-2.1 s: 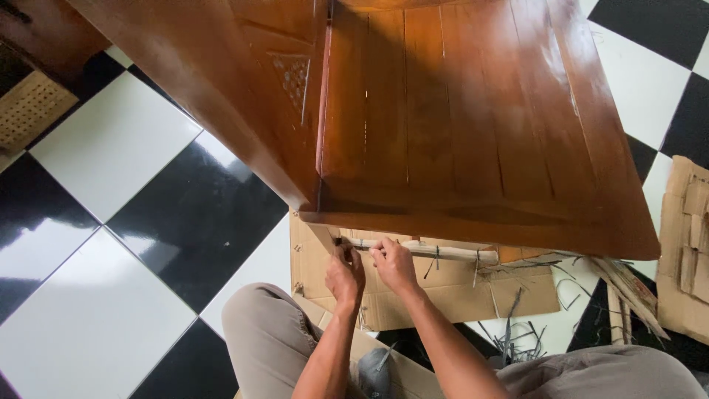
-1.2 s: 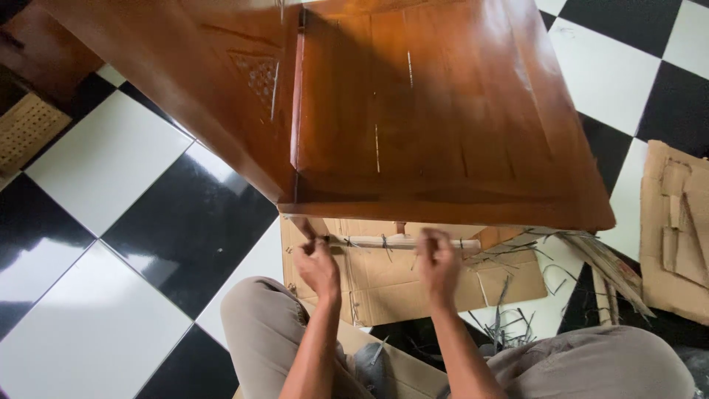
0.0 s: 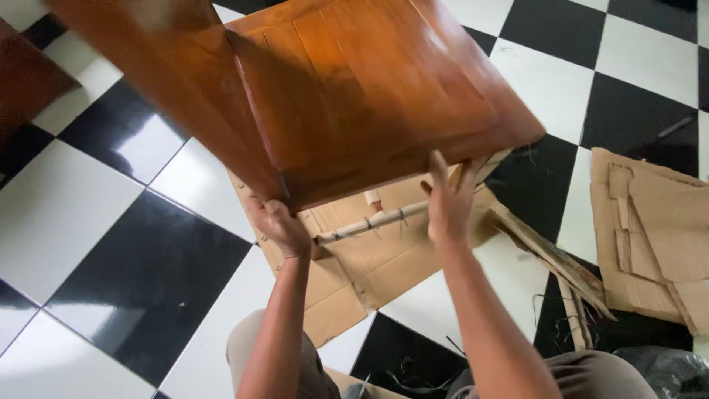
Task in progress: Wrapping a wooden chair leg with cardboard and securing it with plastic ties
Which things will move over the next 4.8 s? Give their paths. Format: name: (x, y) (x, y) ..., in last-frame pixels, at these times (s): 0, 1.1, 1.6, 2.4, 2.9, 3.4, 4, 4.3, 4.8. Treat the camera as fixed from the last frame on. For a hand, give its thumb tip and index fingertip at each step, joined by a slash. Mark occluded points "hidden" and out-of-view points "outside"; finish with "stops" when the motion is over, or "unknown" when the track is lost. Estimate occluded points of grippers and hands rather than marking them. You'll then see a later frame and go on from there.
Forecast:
glossy wooden chair: (310, 111) (342, 115) (335, 112) (360, 132) stops
plain corrugated cardboard strip: (543, 248) (543, 248) (527, 220) (550, 235) (546, 242) (542, 229) (468, 296) (427, 295) (401, 285)
left hand: (276, 201)/(278, 196) (384, 238)/(352, 222) (370, 261)/(379, 265) (501, 278)/(495, 282) (498, 287)/(491, 288) (488, 282)/(480, 279) (442, 306)/(442, 304) (402, 302)/(402, 293) (386, 280)/(377, 268)
right hand: (430, 148)/(470, 155) (483, 117)/(479, 133) (514, 205)/(520, 225) (551, 276)/(555, 278) (544, 276)/(538, 262) (557, 261)/(553, 249) (472, 304)/(467, 300) (427, 295)/(425, 282) (403, 284)/(407, 264)

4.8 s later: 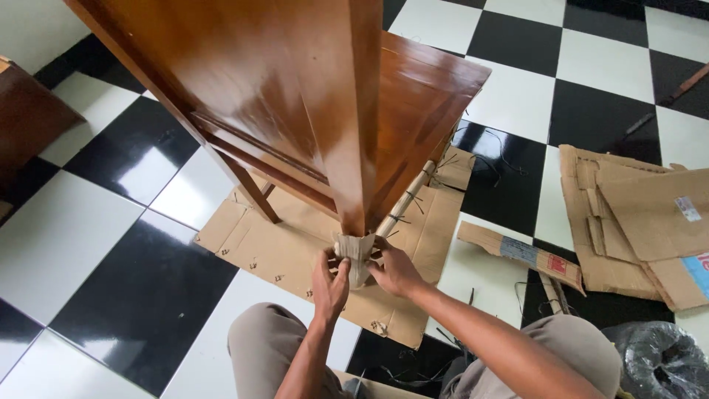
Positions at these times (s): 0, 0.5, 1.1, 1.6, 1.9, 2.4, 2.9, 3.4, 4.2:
long black plastic strip: (471, 298) (471, 298) (471, 298) (471, 298) (471, 298) (442, 291) (441, 262) (439, 272) (450, 258)
thin black plastic tie: hidden hidden hidden hidden hidden hidden hidden (410, 281) (416, 295)
left hand: (348, 260)/(340, 251) (347, 257)/(341, 235) (357, 267)/(336, 244) (371, 297)/(360, 293) (397, 302)/(389, 292) (405, 308)/(400, 298) (418, 301)/(415, 289) (423, 303)/(417, 302) (408, 294)/(411, 286)
right hand: (366, 263)/(370, 245) (359, 262)/(367, 247) (363, 265)/(371, 250) (396, 263)/(395, 262) (455, 284)/(452, 288) (454, 319)/(455, 320) (440, 263)/(440, 256) (438, 269)/(447, 250) (446, 262)/(444, 266)

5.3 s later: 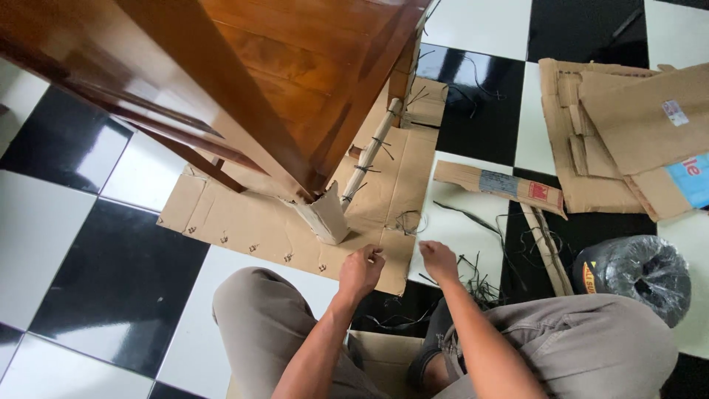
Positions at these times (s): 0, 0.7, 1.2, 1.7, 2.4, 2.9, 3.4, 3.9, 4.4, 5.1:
plain corrugated cardboard strip: (325, 216) (325, 216) (327, 199) (320, 196) (318, 203) (316, 206) (320, 210) (319, 211) (326, 208) (320, 205)
thin black plastic tie: (397, 250) (372, 231) (406, 196) (343, 191) hidden hidden hidden (303, 199) (315, 205) (328, 215)
left hand: (378, 260)/(381, 255) (363, 229)/(364, 228) (356, 205)/(306, 187) (349, 196)/(324, 178) (321, 209)/(301, 176) (296, 181)/(293, 168) (307, 182)/(310, 177) (306, 205)/(303, 198) (310, 204)/(316, 208) (317, 213)/(320, 215)
right hand: (421, 246)/(420, 244) (387, 237)/(385, 238) (403, 201)/(408, 215) (341, 184)/(341, 182) (304, 203)/(323, 189) (306, 207)/(321, 192) (306, 214)/(323, 197) (304, 210)/(320, 193) (315, 209)/(329, 188) (334, 221)/(329, 220)

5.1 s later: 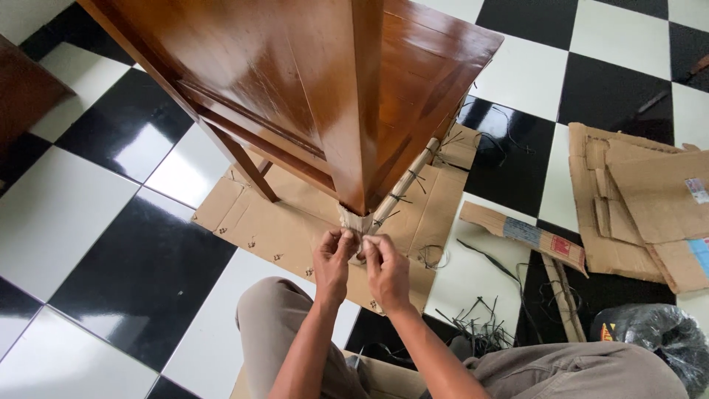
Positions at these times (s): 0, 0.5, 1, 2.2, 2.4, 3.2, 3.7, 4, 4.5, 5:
left hand: (348, 231)/(350, 234) (360, 250)/(362, 251) (370, 249)/(370, 252) (364, 247)/(365, 246) (362, 247)/(361, 248) (357, 240)/(358, 242) (356, 238)/(359, 239) (357, 239)/(358, 238) (364, 250)/(362, 240) (351, 232)/(351, 233)
right hand: (365, 241)/(360, 240) (366, 274)/(365, 269) (360, 244)/(362, 238) (362, 249)/(360, 247) (368, 249)/(359, 243) (368, 243)/(362, 241) (363, 243)/(362, 242) (364, 239)/(364, 237) (367, 240)/(365, 240) (381, 233)/(382, 229)

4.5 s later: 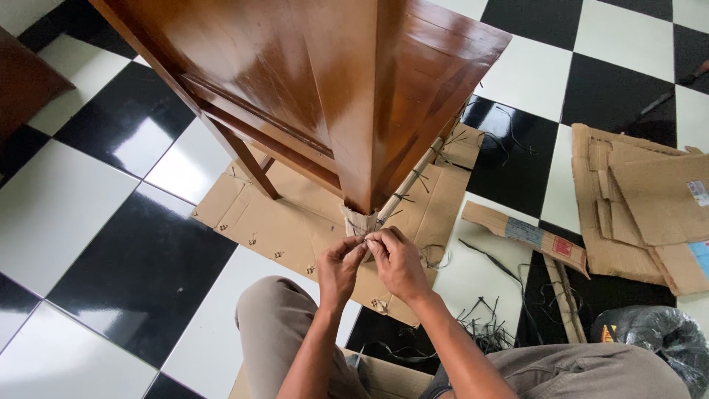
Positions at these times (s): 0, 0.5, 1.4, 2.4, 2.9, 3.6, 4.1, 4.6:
left hand: (367, 250)/(365, 240) (354, 232)/(354, 233) (352, 233)/(356, 235) (351, 240)/(352, 243) (360, 240)/(363, 232) stops
right hand: (370, 240)/(368, 240) (384, 233)/(386, 229) (383, 228)/(383, 223) (363, 241)/(358, 237) (366, 237)/(365, 236) (370, 236)/(373, 237) (374, 238)/(367, 234) (369, 239)/(367, 237)

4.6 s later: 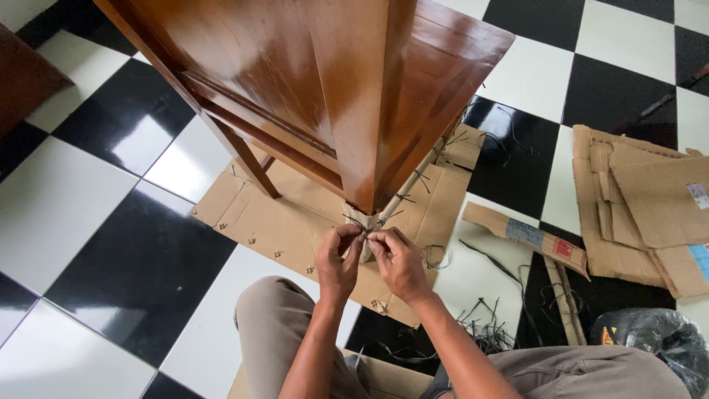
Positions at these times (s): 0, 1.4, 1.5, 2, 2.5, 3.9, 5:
thin black plastic tie: hidden hidden hidden hidden hidden (443, 316) (429, 284)
left hand: (361, 237)/(359, 232) (351, 236)/(352, 236) (348, 235)/(351, 235) (354, 233)/(354, 231) (355, 225)/(357, 227) (424, 320)/(417, 317) (431, 291)/(427, 298)
right hand: (371, 240)/(370, 239) (380, 238)/(379, 236) (387, 237)/(385, 234) (389, 244)/(390, 245) (387, 246)/(387, 248) (455, 313)/(450, 315) (437, 279)/(425, 274)

